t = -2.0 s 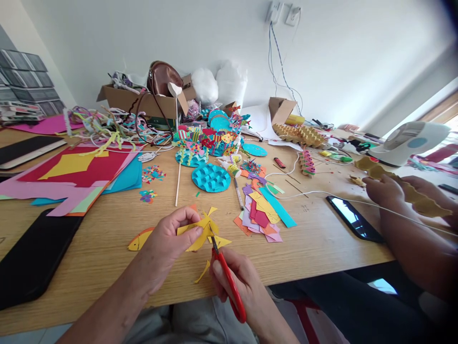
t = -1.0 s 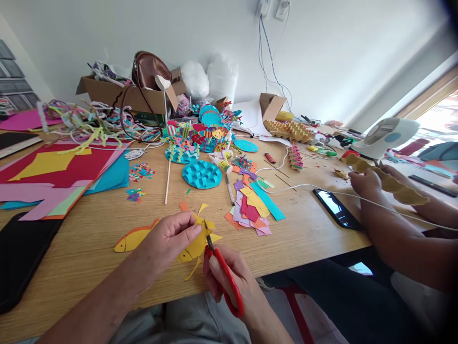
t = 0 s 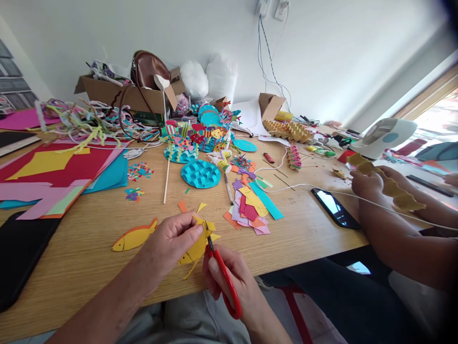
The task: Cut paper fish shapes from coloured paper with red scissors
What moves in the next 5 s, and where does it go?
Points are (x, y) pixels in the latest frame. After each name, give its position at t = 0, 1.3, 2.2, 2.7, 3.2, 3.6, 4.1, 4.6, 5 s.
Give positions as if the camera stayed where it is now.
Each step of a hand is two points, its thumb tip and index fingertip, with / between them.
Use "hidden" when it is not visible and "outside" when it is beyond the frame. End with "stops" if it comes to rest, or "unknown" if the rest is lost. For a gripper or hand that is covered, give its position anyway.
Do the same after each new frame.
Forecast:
red-handled scissors: (220, 269) (219, 267) (231, 251) (208, 218) (223, 205) (218, 264) (214, 267) stops
yellow paper fish: (195, 244) (194, 243) (189, 239) (187, 240) (186, 207) (173, 203) (178, 209) stops
left hand: (205, 227)/(201, 240) (208, 224)/(206, 236) (203, 233)/(197, 237) (194, 243)/(196, 234) (195, 218)/(197, 216) (179, 211)/(181, 214) (188, 219)/(189, 221) (189, 222)/(192, 223) (189, 223)/(191, 226)
right hand: (208, 253)/(214, 286) (206, 252)/(216, 283) (217, 238)/(219, 261) (191, 241)/(199, 226) (200, 210)/(209, 206) (204, 251)/(215, 275) (196, 256)/(215, 281) (197, 257)/(212, 280) (199, 259)/(215, 281)

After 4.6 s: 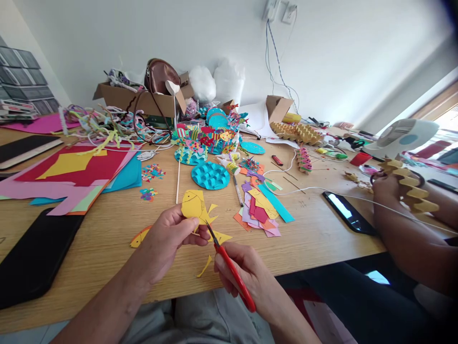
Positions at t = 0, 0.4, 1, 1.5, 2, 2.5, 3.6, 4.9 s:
red-handled scissors: (230, 266) (230, 267) (231, 269) stops
yellow paper fish: (195, 210) (196, 211) (197, 215) (198, 217) (199, 219) (201, 218) (202, 223) (207, 226)
left hand: (205, 221)/(207, 223) (205, 223)/(207, 225) (204, 226)/(208, 228) (203, 230)/(209, 232) (204, 235)/(211, 237) (204, 229)/(209, 233) (209, 222)/(206, 230) (220, 229)/(209, 233)
right hand: (212, 255)/(228, 278) (214, 258)/(230, 280) (213, 262)/(231, 284) (213, 267)/(233, 288) (213, 270)/(232, 290) (215, 269)/(235, 287) (220, 266)/(237, 283) (225, 255)/(214, 277)

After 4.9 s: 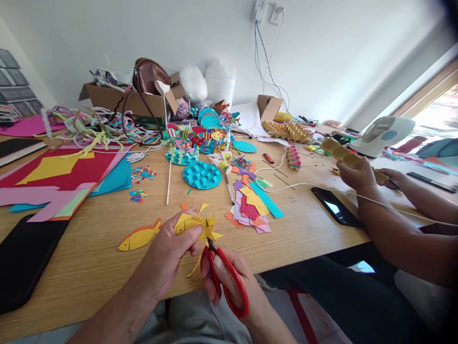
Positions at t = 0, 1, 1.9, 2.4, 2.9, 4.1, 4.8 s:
yellow paper fish: (194, 226) (199, 225) (202, 228) (201, 228) (199, 231) (197, 230) (203, 232)
left hand: (207, 227)/(196, 232) (212, 226)/(206, 230) (214, 229)/(207, 235) (213, 231)/(206, 237) (207, 236)/(205, 238) (204, 234)/(198, 244) (211, 234)/(206, 238)
right hand: (212, 253)/(203, 276) (215, 253)/(208, 275) (216, 255)/(217, 282) (217, 258)/(220, 287) (215, 263)/(225, 293) (212, 265)/(224, 291) (217, 263)/(220, 289)

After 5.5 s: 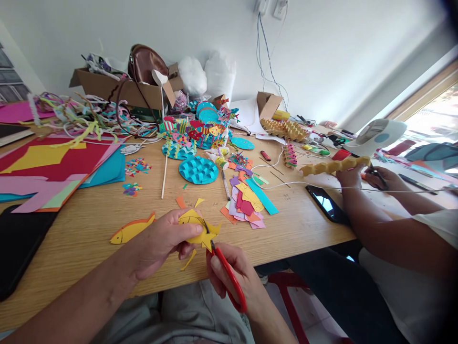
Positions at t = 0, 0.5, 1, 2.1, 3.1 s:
left hand: (205, 228)/(196, 236) (209, 228)/(204, 233) (214, 227)/(210, 236) (213, 230)/(209, 235) (208, 236)/(202, 245)
right hand: (210, 251)/(218, 283) (212, 254)/(215, 282) (212, 253)/(205, 275) (214, 254)/(218, 279) (213, 258)/(218, 289)

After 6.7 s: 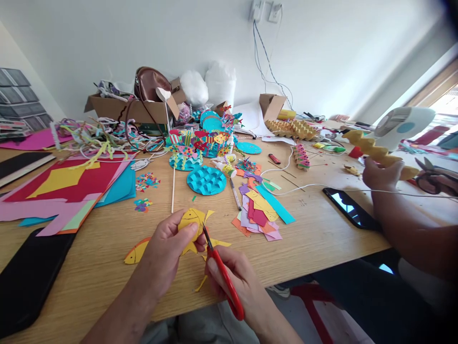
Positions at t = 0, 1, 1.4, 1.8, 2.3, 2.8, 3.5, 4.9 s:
red-handled scissors: (220, 270) (222, 272) (224, 273) (225, 274) (225, 274) (226, 274) (229, 275) (231, 277)
yellow paper fish: (191, 227) (193, 230) (193, 232) (194, 232) (195, 233) (199, 236) (202, 240) (203, 244)
left hand: (202, 226)/(203, 233) (206, 227)/(205, 235) (204, 228)/(206, 237) (205, 229)/(208, 236) (205, 226)/(207, 237) (212, 229)/(211, 239) (213, 229)/(213, 240) (214, 233)/(214, 242)
right hand: (205, 260)/(217, 280) (209, 255)/(225, 283) (210, 261)/(223, 289) (210, 261)/(224, 291) (211, 262)/(230, 291) (213, 259)/(224, 292) (215, 260)/(224, 293) (217, 263)/(227, 296)

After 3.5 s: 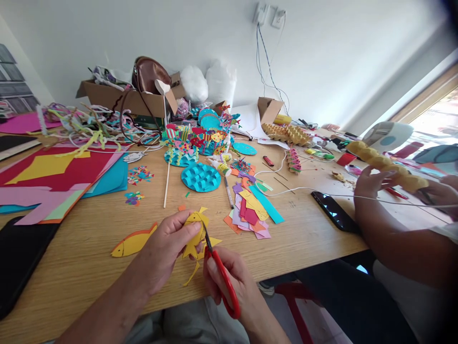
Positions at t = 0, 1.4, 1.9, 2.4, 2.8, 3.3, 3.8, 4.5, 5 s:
red-handled scissors: (218, 269) (220, 271) (220, 272) (220, 273) (220, 274) (220, 273) (220, 274) (221, 276) (221, 278)
yellow paper fish: (193, 234) (195, 238) (194, 240) (194, 243) (192, 244) (192, 244) (195, 246) (196, 249) (195, 252)
left hand: (206, 224)/(205, 234) (206, 228)/(206, 237) (205, 228)/(201, 241) (207, 231)/(206, 244) (206, 233)/(203, 247) (203, 226)/(200, 239) (208, 229)/(203, 241) (207, 232)/(199, 247) (206, 234)/(201, 250)
right hand: (206, 254)/(213, 286) (208, 257)/(215, 290) (206, 260)/(218, 292) (208, 258)/(216, 292) (206, 261)/(218, 293) (205, 259)/(218, 293) (209, 259)/(216, 290) (208, 261)/(216, 294) (208, 265)/(218, 298)

